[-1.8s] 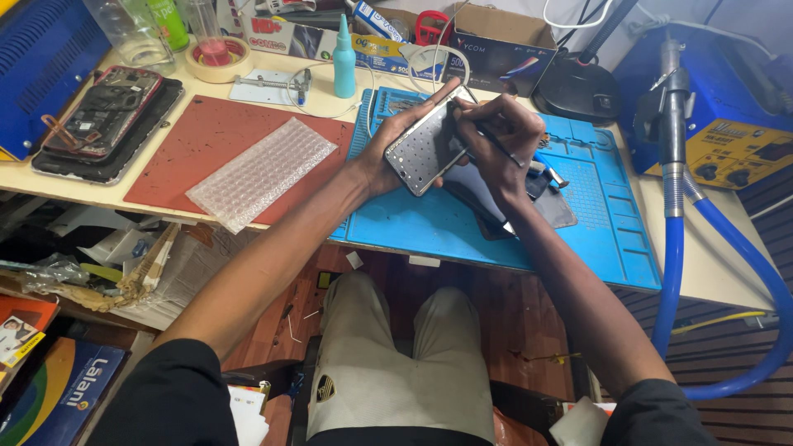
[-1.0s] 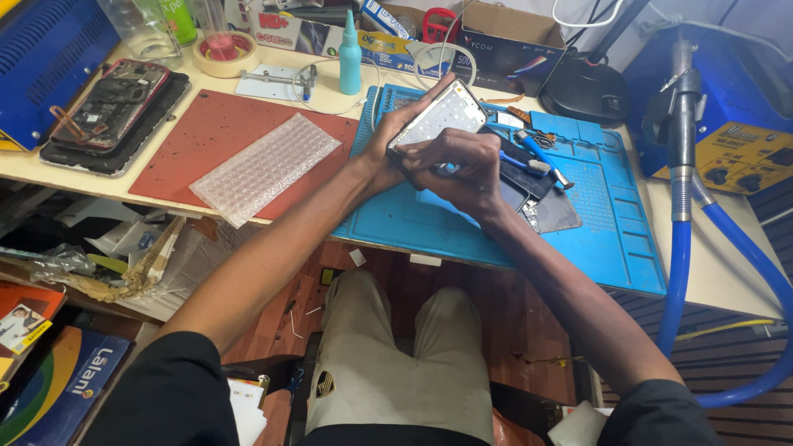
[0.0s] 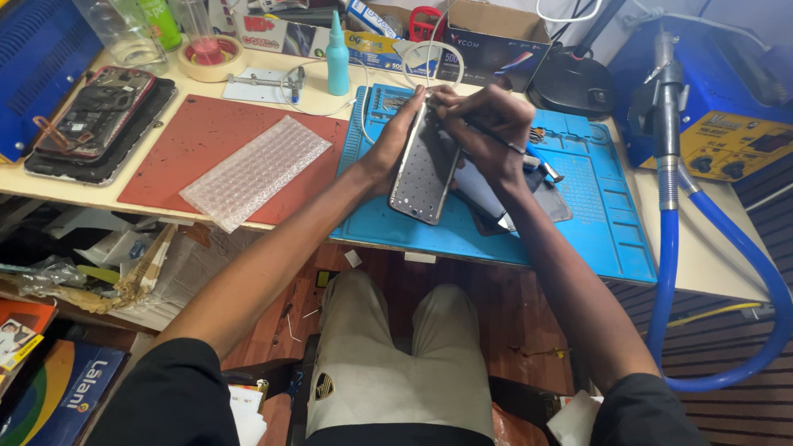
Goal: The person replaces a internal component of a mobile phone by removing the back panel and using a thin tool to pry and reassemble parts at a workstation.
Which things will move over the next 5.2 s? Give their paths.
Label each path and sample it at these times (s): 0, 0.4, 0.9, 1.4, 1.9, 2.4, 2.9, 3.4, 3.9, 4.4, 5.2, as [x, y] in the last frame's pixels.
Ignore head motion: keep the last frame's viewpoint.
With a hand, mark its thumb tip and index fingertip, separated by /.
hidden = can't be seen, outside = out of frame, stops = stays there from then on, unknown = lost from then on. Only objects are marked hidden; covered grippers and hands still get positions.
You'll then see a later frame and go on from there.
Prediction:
silver phone frame: [425, 161] [444, 164] [446, 166] [456, 153] [459, 149] [461, 150] [464, 150] [461, 149] [465, 150] [463, 150] [460, 161]
thin black pry tool: [488, 131] [494, 132] [495, 136] [496, 136] [505, 136] [506, 139] [511, 131] [508, 131] [515, 131] [514, 129] [503, 134]
left hand: [416, 87]/[466, 111] [424, 92]/[461, 89] [423, 100]/[454, 98] [434, 104]/[443, 68] [436, 107]/[453, 64] [435, 108]/[453, 71] [439, 113]/[453, 71] [443, 121]/[450, 67] [445, 123]/[452, 71] [437, 114]/[450, 66] [427, 106]/[447, 69]
right hand: [445, 111]/[455, 113] [448, 113]/[456, 114] [443, 115]/[455, 116] [453, 107]/[463, 109] [460, 107]/[472, 110] [458, 111]/[469, 114] [467, 104]/[476, 107] [472, 101]/[481, 109] [471, 100]/[480, 106] [469, 100]/[480, 106] [452, 113]/[462, 115]

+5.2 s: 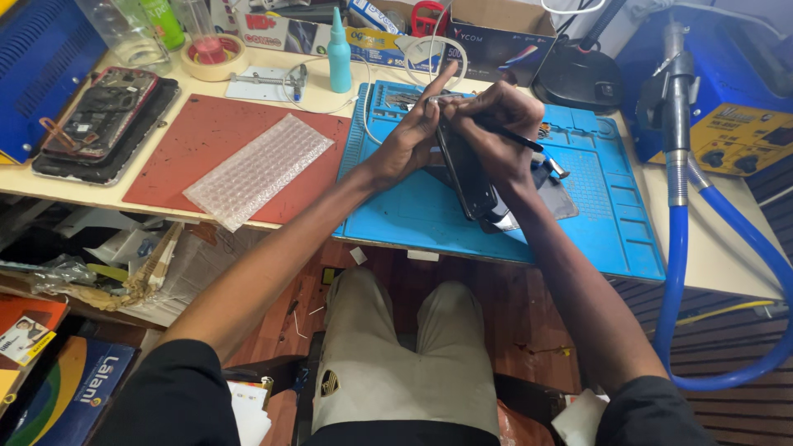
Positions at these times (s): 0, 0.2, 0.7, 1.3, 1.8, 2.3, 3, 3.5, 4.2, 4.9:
silver phone frame: [462, 159] [458, 154] [426, 130] [401, 128] [404, 139] [407, 145] [445, 148] stops
thin black pry tool: [504, 131] [511, 126] [543, 109] [449, 154] [429, 197] [429, 197] hidden hidden hidden hidden
blue-handled brush with metal ferrule: [546, 161] [546, 161] [546, 161] [546, 161] [528, 141] [507, 108] [473, 109] [457, 117] [453, 120] [473, 113]
left hand: [429, 102]/[449, 65] [432, 108]/[450, 64] [385, 75]/[415, 49] [368, 66]/[412, 62] [378, 70]/[423, 78] [378, 80]/[423, 75] [403, 76]/[445, 80] [395, 76]/[440, 80] [389, 74]/[445, 83] [391, 74]/[446, 81]
right hand: [454, 109]/[464, 111] [471, 102]/[480, 107] [501, 80]/[512, 85] [455, 152]/[436, 137] [516, 141]/[538, 130] [511, 78]/[496, 68] [446, 99]/[444, 85] [432, 111]/[432, 99] [427, 110]/[431, 101] [442, 97]/[440, 93]

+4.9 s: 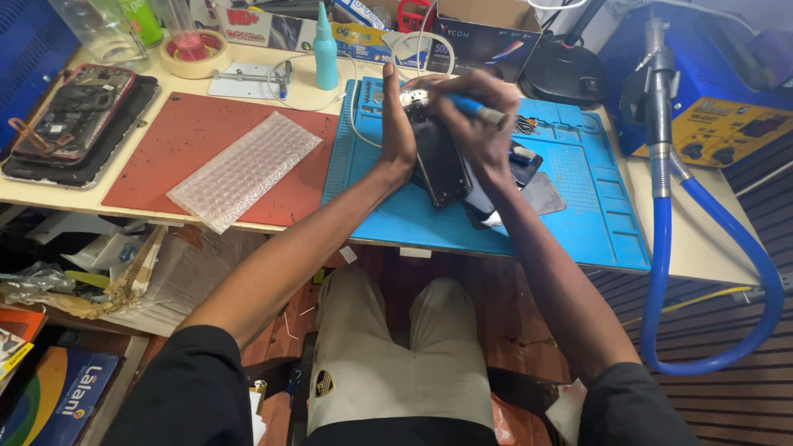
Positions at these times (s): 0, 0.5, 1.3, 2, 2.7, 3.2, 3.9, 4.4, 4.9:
silver phone frame: [435, 149] [437, 153] [436, 152] [441, 160] [437, 156] [435, 154] [443, 156] [444, 152] [420, 118]
blue-handled brush with metal ferrule: [472, 108] [459, 115] [462, 118] [456, 128] [465, 124] [474, 119] [470, 121] [491, 113] [490, 111]
left hand: [383, 71]/[438, 79] [386, 71]/[440, 79] [383, 70]/[439, 79] [385, 77]/[406, 72] [381, 69]/[447, 88] [380, 70]/[446, 90] [382, 69]/[448, 85] [387, 70]/[454, 87] [364, 76]/[405, 44]
right hand: [436, 94]/[434, 90] [427, 107]/[428, 97] [431, 109]/[432, 99] [422, 115]/[428, 105] [430, 109]/[436, 101] [441, 104]/[447, 96] [430, 113]/[438, 99] [456, 92]/[469, 98] [465, 84]/[457, 105]

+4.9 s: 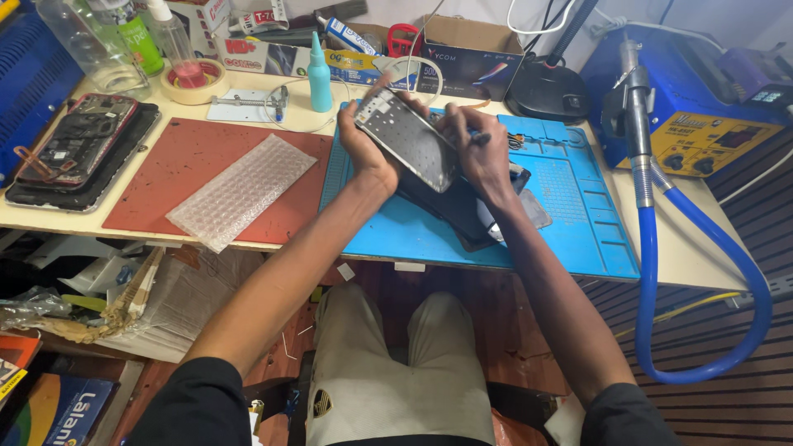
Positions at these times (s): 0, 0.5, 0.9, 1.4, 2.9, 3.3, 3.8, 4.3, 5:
silver phone frame: [409, 139] [422, 121] [423, 123] [428, 123] [423, 140] [421, 143] [420, 137] [417, 135] [425, 134]
blue-handled brush with metal ferrule: [473, 131] [485, 128] [483, 129] [485, 126] [440, 149] [459, 139] [452, 147] [437, 159] [468, 137]
left hand: [353, 101]/[391, 71] [374, 82]/[422, 69] [378, 85]/[422, 75] [383, 83]/[423, 81] [399, 92]/[450, 97] [406, 97]/[453, 98] [397, 99]/[446, 94] [394, 102]/[439, 93] [406, 106]/[433, 88]
right hand: [449, 106]/[443, 126] [461, 106]/[459, 106] [460, 104]/[460, 105] [464, 106]/[464, 105] [415, 152]/[416, 134] [424, 133]/[437, 127] [419, 139]/[427, 135] [404, 156]/[412, 148] [436, 125]/[443, 116]

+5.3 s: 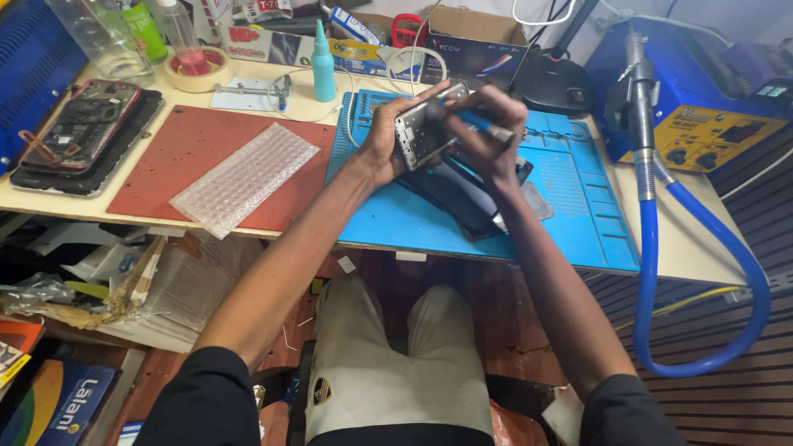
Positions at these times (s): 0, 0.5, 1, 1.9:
blue-handled brush with metal ferrule: [481, 125] [499, 117] [488, 124] [471, 165]
left hand: [414, 96]/[449, 80] [422, 101]/[454, 84] [418, 97]/[454, 79] [405, 87]/[436, 95]
right hand: [445, 116]/[451, 106] [472, 100]/[478, 99] [460, 116]/[467, 112] [512, 126]/[507, 104]

